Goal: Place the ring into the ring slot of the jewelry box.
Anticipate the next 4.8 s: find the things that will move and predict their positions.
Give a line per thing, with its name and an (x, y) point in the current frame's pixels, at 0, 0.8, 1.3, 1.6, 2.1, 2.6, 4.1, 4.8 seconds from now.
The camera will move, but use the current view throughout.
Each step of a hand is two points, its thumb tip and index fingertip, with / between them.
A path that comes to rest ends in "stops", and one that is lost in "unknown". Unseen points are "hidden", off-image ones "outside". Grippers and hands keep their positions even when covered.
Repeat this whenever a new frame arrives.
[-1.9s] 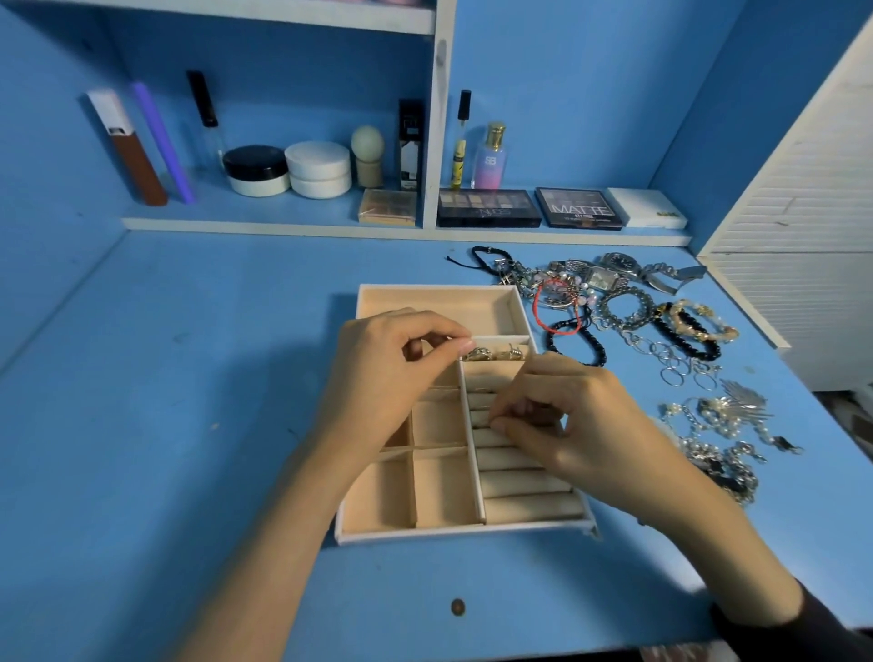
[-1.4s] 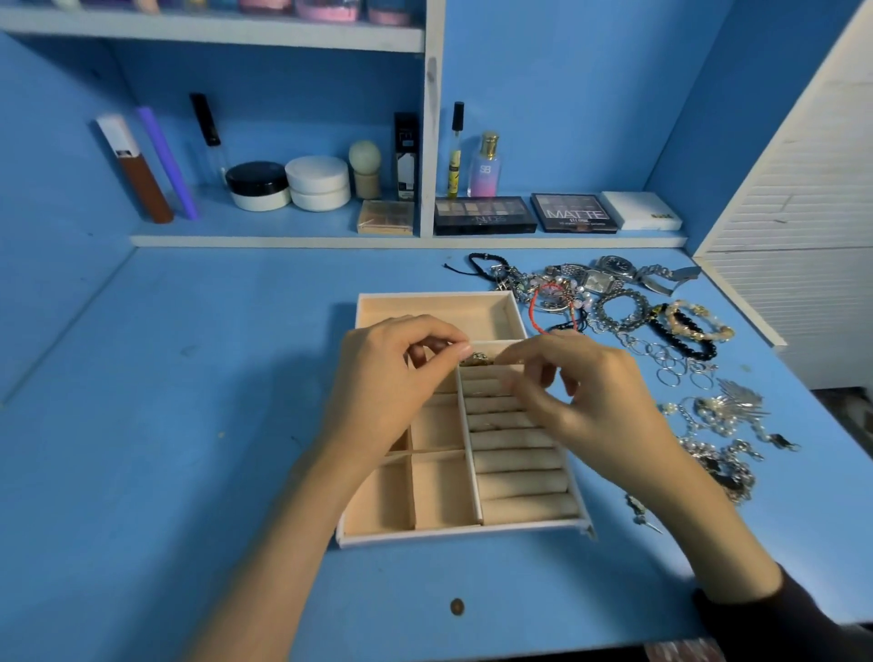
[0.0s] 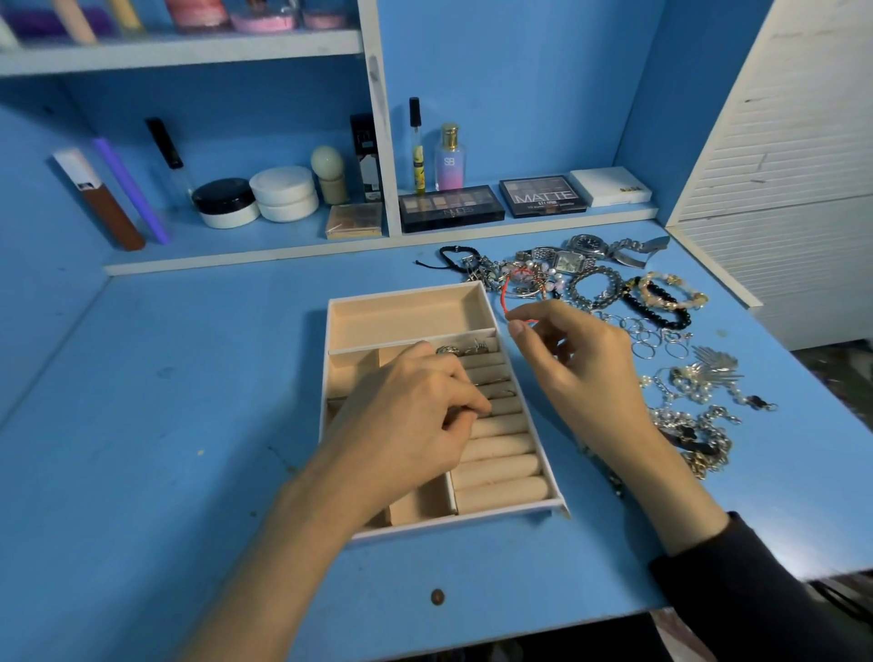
thin silver ring: hidden hidden hidden (619, 318) (597, 326) (593, 327) (463, 380) (468, 396)
thin silver ring: hidden hidden hidden hidden (627, 326) (635, 325) (508, 413) hidden
left hand: (484, 403)/(505, 400) (585, 329)/(596, 323) (632, 324)/(624, 305) (628, 327)/(623, 314) (609, 320)/(606, 317) (609, 322)/(603, 319) (468, 377)/(460, 372) (475, 392)/(463, 395)
right hand: (514, 322)/(504, 322) (667, 295)/(639, 290) (675, 300)/(648, 296) (670, 302)/(646, 297) (623, 320)/(630, 305) (636, 314)/(634, 314) (513, 410)/(512, 417) (505, 352)/(501, 357)

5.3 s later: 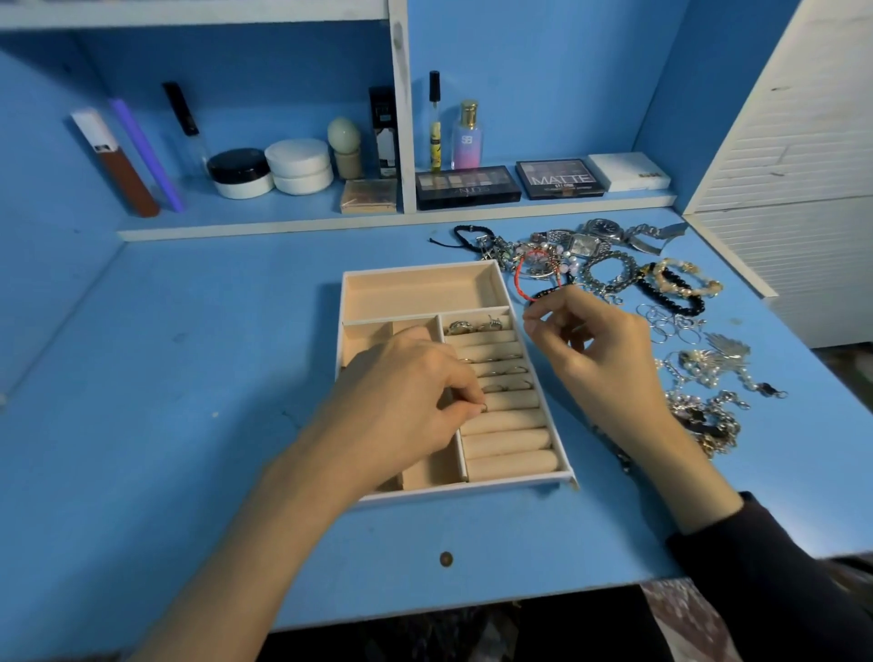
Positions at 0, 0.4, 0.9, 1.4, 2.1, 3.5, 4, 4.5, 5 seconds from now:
thin silver ring: hidden hidden hidden hidden (658, 328) (620, 319) (608, 312) (480, 336) (472, 346)
thin silver ring: hidden hidden hidden hidden hidden (660, 329) (659, 304) (526, 375) (503, 403)
left hand: (497, 400)/(501, 397) (493, 402)/(503, 395) (482, 392)/(501, 398) (553, 330)/(570, 332) (668, 330)/(650, 317) (627, 326)/(624, 311) (613, 309)/(615, 307) (486, 331)/(494, 329) (478, 340)/(479, 337)
right hand: (532, 323)/(525, 325) (532, 323)/(525, 323) (531, 322)/(525, 324) (632, 294)/(614, 293) (713, 309)/(683, 298) (649, 326)/(675, 333) (664, 300)/(651, 280) (529, 378)/(505, 364) (506, 398)/(469, 384)

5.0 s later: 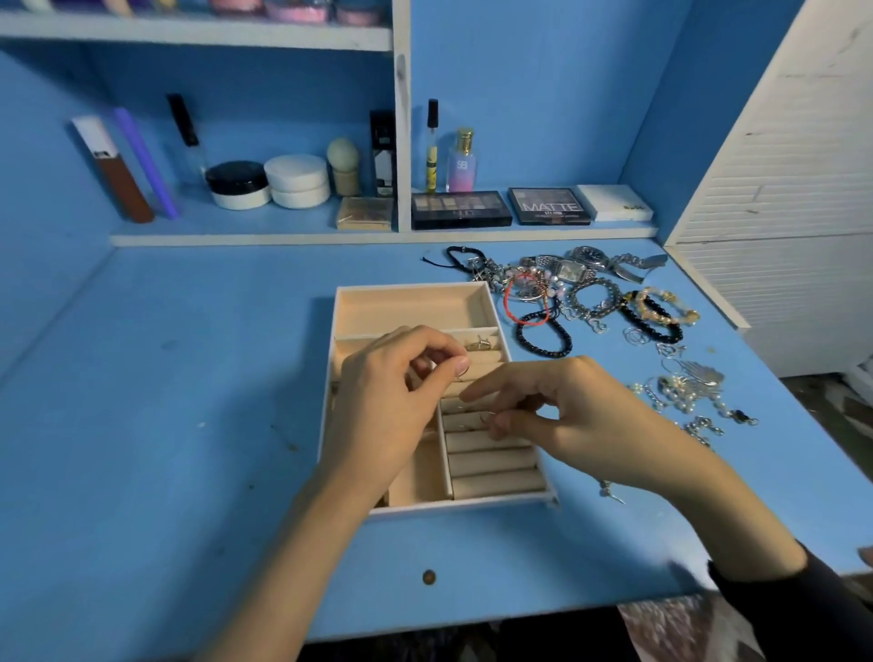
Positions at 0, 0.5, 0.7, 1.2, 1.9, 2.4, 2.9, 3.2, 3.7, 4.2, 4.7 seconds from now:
thin silver ring: (461, 366) (447, 352) (446, 352) (449, 354) (459, 362) (520, 417) (520, 423) (520, 425) hidden hidden hidden
thin silver ring: (490, 423) (470, 423) (472, 421) (474, 426) stops
left hand: (467, 360)/(468, 358) (452, 345)/(453, 343) (452, 345)/(453, 343) (455, 349)/(455, 347) (464, 358)/(465, 353) (528, 409)/(529, 409) (510, 423)/(526, 420) (506, 422)/(524, 424) (566, 362)/(578, 361) (649, 342)/(638, 315) (655, 337)/(644, 324)
right hand: (493, 418)/(457, 403) (485, 414)/(460, 423) (487, 417)/(465, 423) (485, 427)/(472, 429) (501, 384)/(481, 376) (552, 324)/(539, 321) (556, 328)/(542, 323) (557, 328)/(543, 322) (640, 313)/(624, 305) (710, 329)/(681, 314) (705, 328)/(675, 315)

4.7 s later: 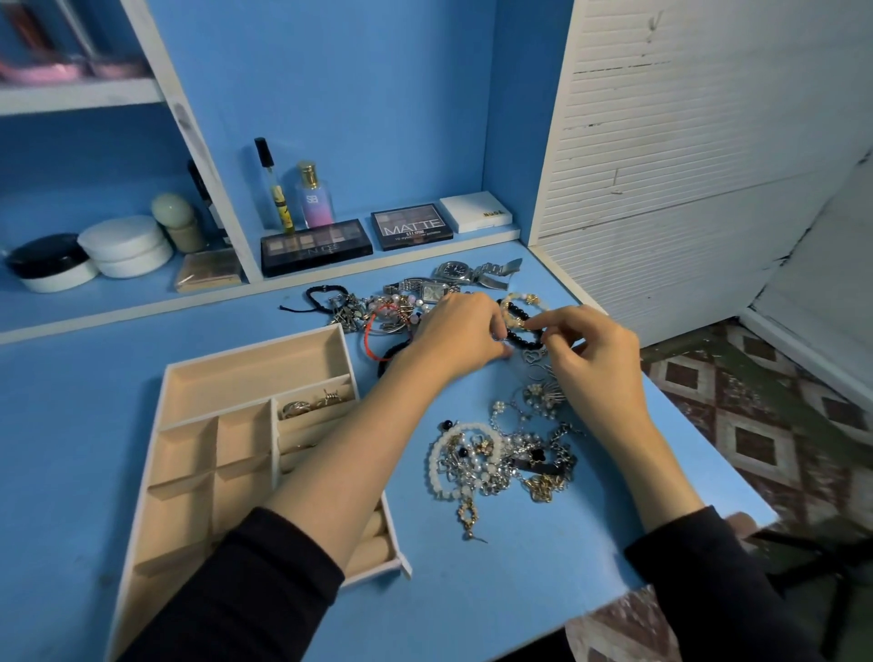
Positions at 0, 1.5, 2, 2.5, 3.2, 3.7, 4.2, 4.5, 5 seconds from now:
thin silver ring: (507, 349) (436, 366) (430, 366) (279, 441) (267, 461) (269, 466) (329, 515) stops
thin silver ring: hidden (494, 342) (497, 322) (349, 459) (316, 521) (330, 520) stops
left hand: (517, 346)/(507, 333) (448, 355)/(439, 355) (443, 359)/(433, 358) (291, 437)/(278, 432) (273, 456)/(263, 453) (279, 465)/(273, 461) (338, 509)/(330, 518) (331, 515)/(344, 505) (325, 514)/(349, 503)
right hand: (553, 330)/(523, 323) (489, 341)/(488, 338) (505, 320)/(496, 324) (344, 467)/(333, 473) (303, 523)/(305, 532) (307, 474)/(301, 475) (371, 399)/(357, 397) stops

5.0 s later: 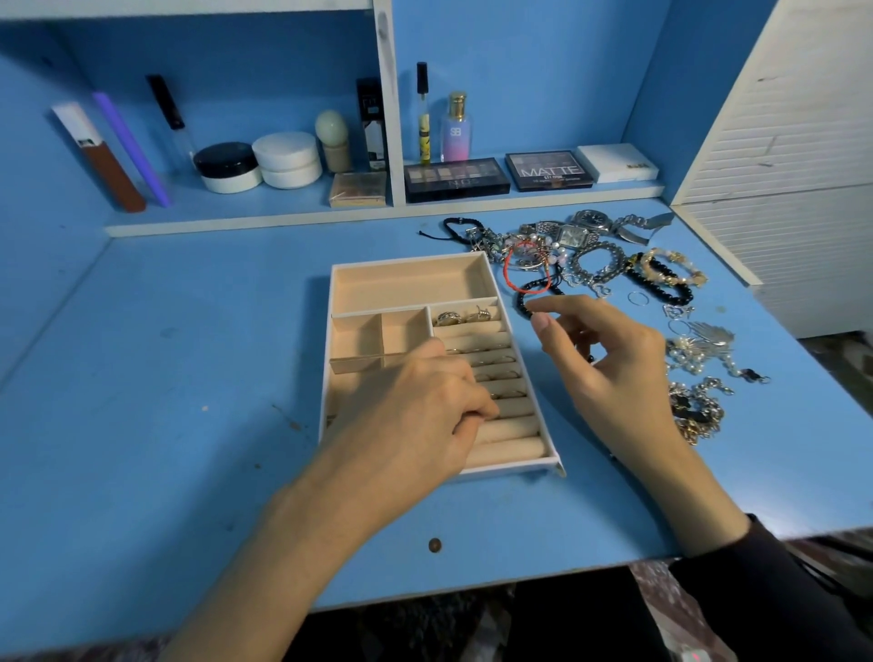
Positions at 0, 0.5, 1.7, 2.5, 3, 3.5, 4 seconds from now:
thin silver ring: (637, 298) hidden (648, 293) (651, 292) (636, 294) (482, 358) (462, 385)
thin silver ring: (678, 326) hidden (682, 323) (682, 323) (670, 305) (522, 378) (498, 410)
left hand: (491, 408)/(510, 403) (551, 349)/(558, 347) (652, 297)/(636, 282) (649, 300)/(644, 288) (635, 300)/(627, 293) (481, 363)/(480, 356) (468, 384)/(465, 377)
right hand: (541, 316)/(526, 309) (635, 290)/(615, 283) (665, 325)/(686, 329) (662, 325)/(682, 323) (666, 309)/(657, 290) (514, 389)/(516, 385) (507, 409)/(494, 408)

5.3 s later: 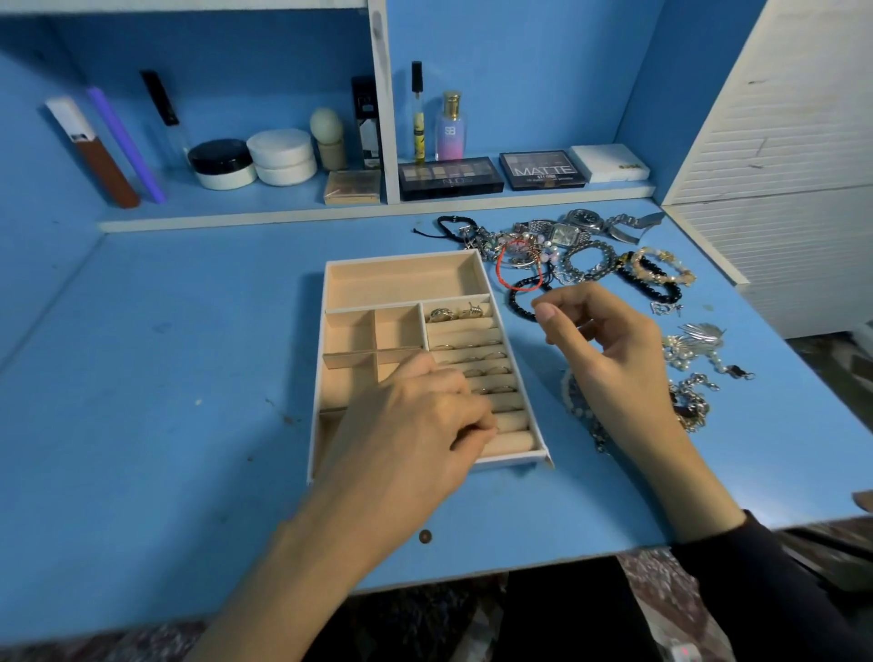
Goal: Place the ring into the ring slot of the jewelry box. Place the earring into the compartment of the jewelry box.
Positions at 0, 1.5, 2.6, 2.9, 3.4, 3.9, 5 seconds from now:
pearl hoop earring: (630, 349) (630, 349) (642, 349) (645, 349) (616, 296) (414, 287) (348, 338)
pearl hoop earring: hidden (691, 328) (735, 290) (716, 294) (677, 290) (537, 285) (352, 314)
left hand: (499, 434)/(491, 443) (583, 352)/(596, 353) (663, 333)/(648, 324) (630, 337)/(632, 347) (621, 291)/(621, 283) (405, 275)/(419, 268) (308, 266)/(319, 251)
right hand: (540, 307)/(533, 315) (709, 324)/(671, 315) (728, 285)/(729, 280) (716, 290)/(712, 284) (688, 283)/(683, 279) (542, 282)/(540, 269) (352, 306)/(341, 294)

